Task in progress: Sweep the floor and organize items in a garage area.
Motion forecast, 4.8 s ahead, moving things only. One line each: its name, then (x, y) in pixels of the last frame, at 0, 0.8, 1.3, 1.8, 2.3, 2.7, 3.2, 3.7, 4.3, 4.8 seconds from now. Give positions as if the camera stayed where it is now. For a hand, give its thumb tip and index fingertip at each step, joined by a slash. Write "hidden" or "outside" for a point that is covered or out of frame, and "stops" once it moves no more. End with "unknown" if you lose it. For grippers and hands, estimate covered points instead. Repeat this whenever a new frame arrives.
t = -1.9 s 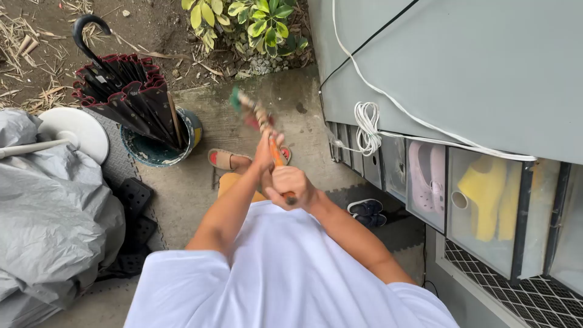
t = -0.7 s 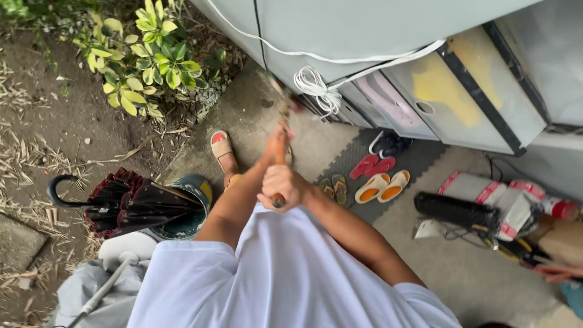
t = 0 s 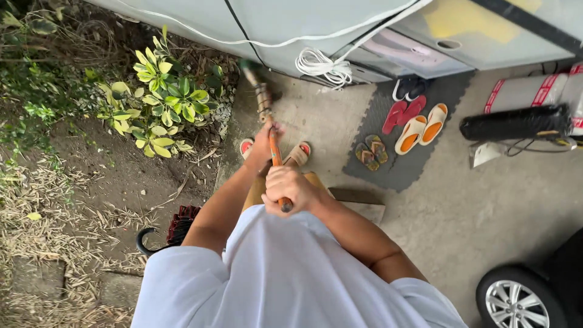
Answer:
broom with orange wooden handle: (268, 123) (333, 158) (293, 133) (299, 126) (291, 141) (270, 149) (269, 143) (260, 145) (270, 149) (303, 130)
left hand: (285, 131)/(279, 129) (338, 169)/(332, 165) (296, 139)/(297, 136) (294, 133)/(294, 131) (287, 141)/(291, 146) (280, 160)/(275, 154) (276, 156)/(274, 152) (262, 149)/(265, 149) (280, 163)/(279, 156) (305, 141)/(306, 133)
right hand: (264, 199)/(285, 199) (320, 240)/(344, 240) (289, 221)/(296, 220) (267, 181)/(283, 185) (235, 209)/(246, 210) (228, 238)/(240, 238) (236, 235)/(252, 236) (236, 245)/(255, 243) (251, 250)/(267, 251) (263, 180)/(270, 180)

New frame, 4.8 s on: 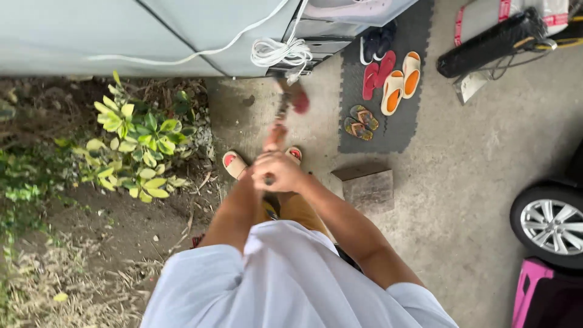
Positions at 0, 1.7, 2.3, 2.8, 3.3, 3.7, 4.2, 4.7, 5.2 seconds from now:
broom with orange wooden handle: (279, 123) (330, 163) (315, 170) (301, 171) (403, 175) (415, 152) (377, 206) (285, 239) (366, 261)
left hand: (286, 133)/(284, 125) (321, 160)/(324, 164) (323, 179)/(315, 170) (306, 171)/(300, 169) (383, 186)/(374, 178) (381, 160)/(379, 151) (331, 209)/(328, 200) (251, 226)/(254, 219) (327, 243)/(331, 238)
right hand: (255, 185)/(261, 182) (305, 219)/(321, 228) (362, 244)/(379, 249) (348, 210)/(361, 215) (410, 249)/(418, 261) (433, 202)/(428, 216) (393, 238)/(382, 245) (312, 249)/(300, 255) (378, 274)/(368, 272)

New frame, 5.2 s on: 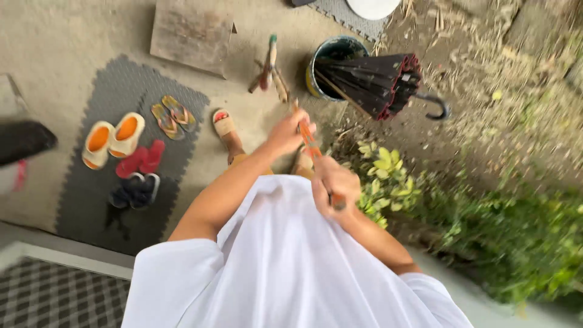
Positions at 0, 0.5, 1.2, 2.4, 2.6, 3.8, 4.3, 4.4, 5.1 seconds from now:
broom with orange wooden handle: (296, 114) (274, 129) (320, 146) (287, 66) (312, 109) (307, 101) (331, 139) (355, 152) (295, 108)
left hand: (314, 126)/(305, 122) (286, 152)/(282, 145) (308, 158)/(304, 159) (282, 100)/(277, 92) (301, 132)/(297, 127) (310, 134)/(313, 121) (341, 165)/(336, 156) (349, 173)/(345, 167) (307, 131)/(299, 127)
right hand: (319, 171)/(330, 188) (289, 153)/(284, 174) (270, 157)/(271, 170) (275, 101)/(273, 116) (285, 109)/(281, 123) (331, 150)/(334, 166) (335, 157)/(339, 171) (327, 164)/(334, 174) (306, 150)/(313, 165)

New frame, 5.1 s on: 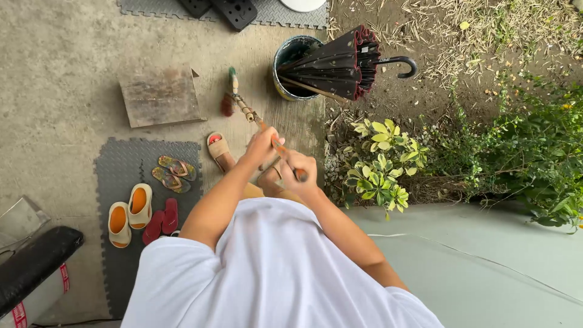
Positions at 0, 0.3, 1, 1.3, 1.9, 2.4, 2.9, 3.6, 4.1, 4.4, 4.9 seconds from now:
broom with orange wooden handle: (262, 126) (312, 147) (207, 69) (205, 45) (217, 25) (180, 3) outside outside outside outside outside
paint-stained bucket holding a black umbrella and sticks: (301, 68) (301, 68) (301, 68) (301, 68) (293, 73) (291, 67) outside outside outside outside outside
left hand: (286, 140)/(277, 140) (314, 151)/(318, 150) (217, 57)/(226, 71) (211, 29)/(218, 46) (222, 13)/(220, 17) outside/(186, 2) outside outside outside outside outside
right hand: (282, 160)/(294, 171) (280, 165)/(289, 171) (270, 136)/(278, 116) (299, 127)/(300, 126) (297, 103)/(293, 106) (294, 96)/(293, 98) (252, 26)/(254, 23) outside outside outside outside

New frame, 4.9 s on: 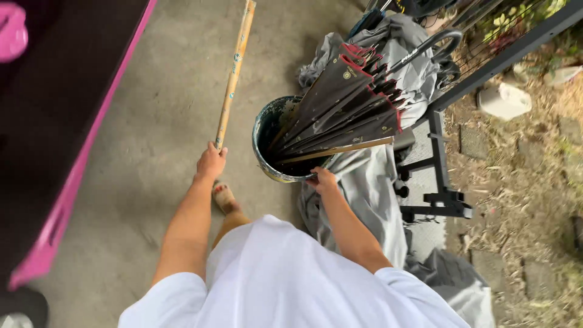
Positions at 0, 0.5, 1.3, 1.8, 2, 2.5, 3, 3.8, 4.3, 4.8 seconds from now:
broom with orange wooden handle: (219, 144) (221, 46) outside outside outside outside outside outside outside outside
paint-stained bucket holding a black umbrella and sticks: (293, 139) (292, 69) outside outside outside outside outside outside outside outside
left hand: (226, 150)/(215, 148) (226, 51)/(217, 50) outside outside outside outside outside outside outside outside
right hand: (312, 170)/(312, 171) (305, 99)/(305, 100) outside/(320, 2) outside outside outside outside outside outside outside

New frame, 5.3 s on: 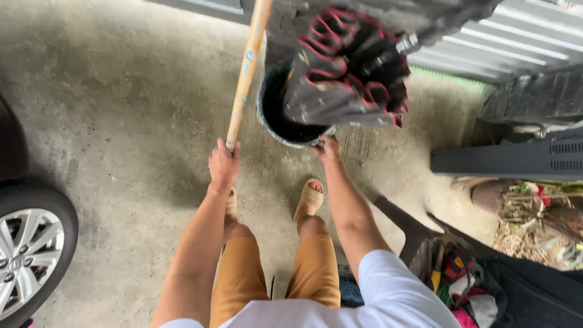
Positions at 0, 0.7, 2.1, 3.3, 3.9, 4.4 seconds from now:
broom with orange wooden handle: (230, 141) (234, 139) outside (446, 243) (524, 257) outside
left hand: (238, 143)/(228, 145) (242, 140)/(232, 141) (338, 315)/(334, 297) (411, 228)/(413, 221) (477, 245)/(468, 233) (417, 303)/(419, 288)
right hand: (320, 136)/(324, 131) (315, 133)/(321, 122) outside (513, 313)/(507, 320) outside outside

